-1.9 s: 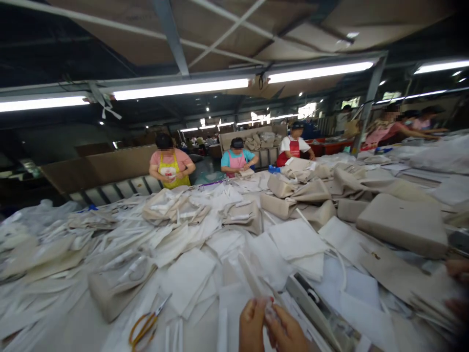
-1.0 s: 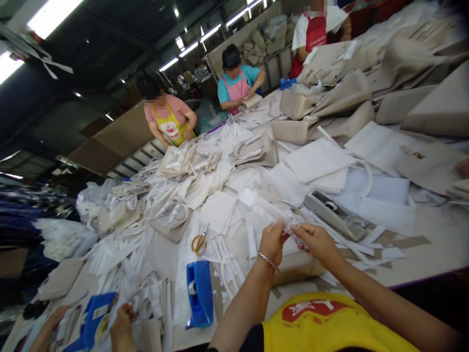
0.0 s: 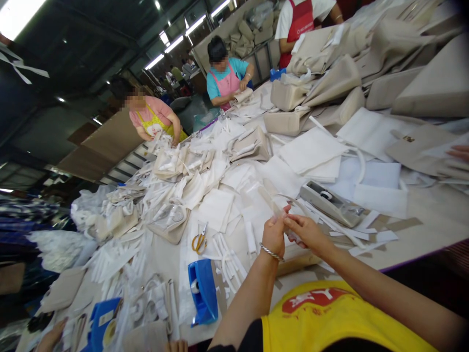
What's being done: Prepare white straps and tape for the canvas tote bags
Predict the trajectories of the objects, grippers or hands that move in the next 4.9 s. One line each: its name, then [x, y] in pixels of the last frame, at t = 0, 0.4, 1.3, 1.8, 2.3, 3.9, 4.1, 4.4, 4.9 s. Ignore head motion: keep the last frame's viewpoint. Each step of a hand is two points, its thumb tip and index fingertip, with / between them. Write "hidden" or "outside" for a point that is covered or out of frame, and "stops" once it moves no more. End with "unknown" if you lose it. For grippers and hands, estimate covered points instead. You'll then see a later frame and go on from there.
beige strap in translucent white sleeve: [283, 219] [277, 218] [213, 184] [195, 176] [247, 203] [285, 210] [281, 217] [285, 219] [284, 223]
left hand: [286, 215]/[291, 209] [266, 204]/[277, 206] [165, 164]/[184, 166] [144, 142]/[171, 155] [233, 180]/[246, 188] unknown
right hand: [285, 219]/[280, 222] [283, 224]/[281, 228] [286, 210]/[286, 213] [255, 197]/[246, 181] [260, 218]/[261, 229] [279, 195]/[272, 203] [276, 206]/[269, 215] [284, 199]/[276, 202] [280, 216]/[274, 221]

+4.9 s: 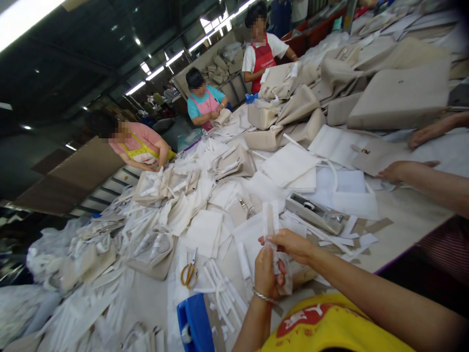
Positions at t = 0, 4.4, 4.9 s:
beige strap in translucent white sleeve: [273, 244] [220, 123] [245, 126]
left hand: [268, 248]/[280, 252] [243, 226]/[243, 226] [242, 229]/[243, 227]
right hand: [268, 238]/[264, 243] [191, 80]/[189, 87] unknown

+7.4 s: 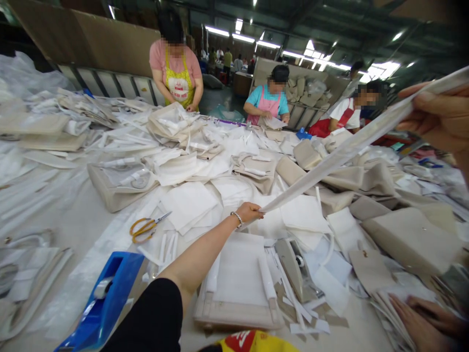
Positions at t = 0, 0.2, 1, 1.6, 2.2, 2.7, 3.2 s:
beige strap in translucent white sleeve: [352, 147] [368, 138] [436, 134] outside outside outside [450, 262]
left hand: [263, 216]/[263, 217] [269, 216]/[271, 209] [284, 212]/[282, 212] [304, 236]/[313, 215] [333, 242]/[330, 218] [443, 236]/[420, 201] [356, 206]/[368, 205]

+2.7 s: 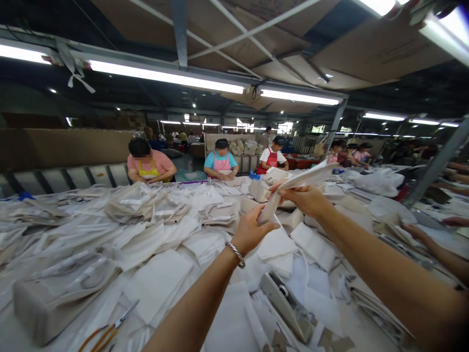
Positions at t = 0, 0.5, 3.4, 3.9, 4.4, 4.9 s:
beige strap in translucent white sleeve: [287, 184] [288, 233] hidden hidden [246, 319] [234, 290]
left hand: [278, 223]/[273, 210] [253, 222]/[260, 219] unknown
right hand: [280, 193]/[271, 190] [314, 226]/[291, 229] [413, 317]/[399, 310] [449, 341]/[426, 329] [244, 332]/[245, 327] [240, 291]/[237, 289]

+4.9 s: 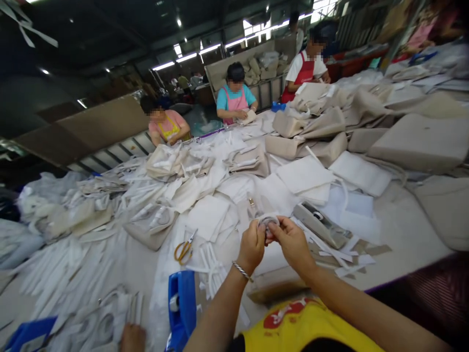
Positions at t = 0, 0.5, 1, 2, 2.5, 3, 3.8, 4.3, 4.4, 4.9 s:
beige strap in translucent white sleeve: [268, 224] [276, 223] [276, 227] [272, 256] [269, 242] [270, 206] [269, 216] [266, 211] [267, 205] [259, 208]
left hand: [265, 227]/[267, 231] [268, 221]/[272, 219] [273, 231]/[271, 240] [270, 258]/[266, 257] [264, 243]/[267, 243] [263, 211]/[274, 216] [264, 216]/[268, 221] [257, 210]/[265, 207] [255, 205]/[263, 204] [257, 206]/[258, 207]
right hand: [274, 225]/[272, 223] [279, 225]/[278, 224] [279, 231]/[280, 227] [271, 256]/[270, 252] [269, 245]/[271, 242] [273, 209]/[275, 207] [269, 220]/[270, 218] [268, 210]/[269, 212] [266, 203]/[268, 206] [258, 213]/[262, 212]

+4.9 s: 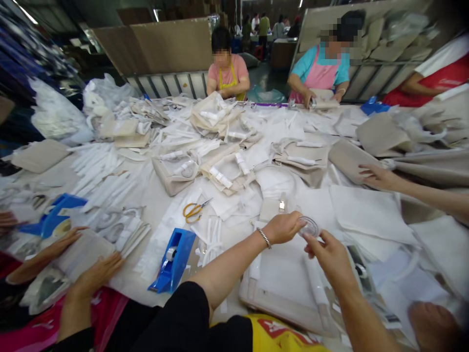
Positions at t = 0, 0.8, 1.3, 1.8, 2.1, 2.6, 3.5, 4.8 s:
beige strap in translucent white sleeve: [308, 228] [307, 217] [305, 212] [292, 202] [297, 207] [285, 203] [284, 210] [281, 211]
left hand: [308, 224]/[305, 224] [303, 213]/[303, 220] [302, 208]/[301, 214] [290, 198]/[289, 205] [295, 203]/[293, 208] [279, 197]/[287, 205] [280, 201]/[287, 204] [277, 213]/[272, 219]
right hand: [306, 234]/[307, 233] [306, 218]/[306, 220] [307, 212]/[308, 216] [294, 203]/[296, 204] [296, 204]/[300, 209] [291, 199]/[291, 204] [285, 205]/[287, 210] [276, 215]/[278, 217]

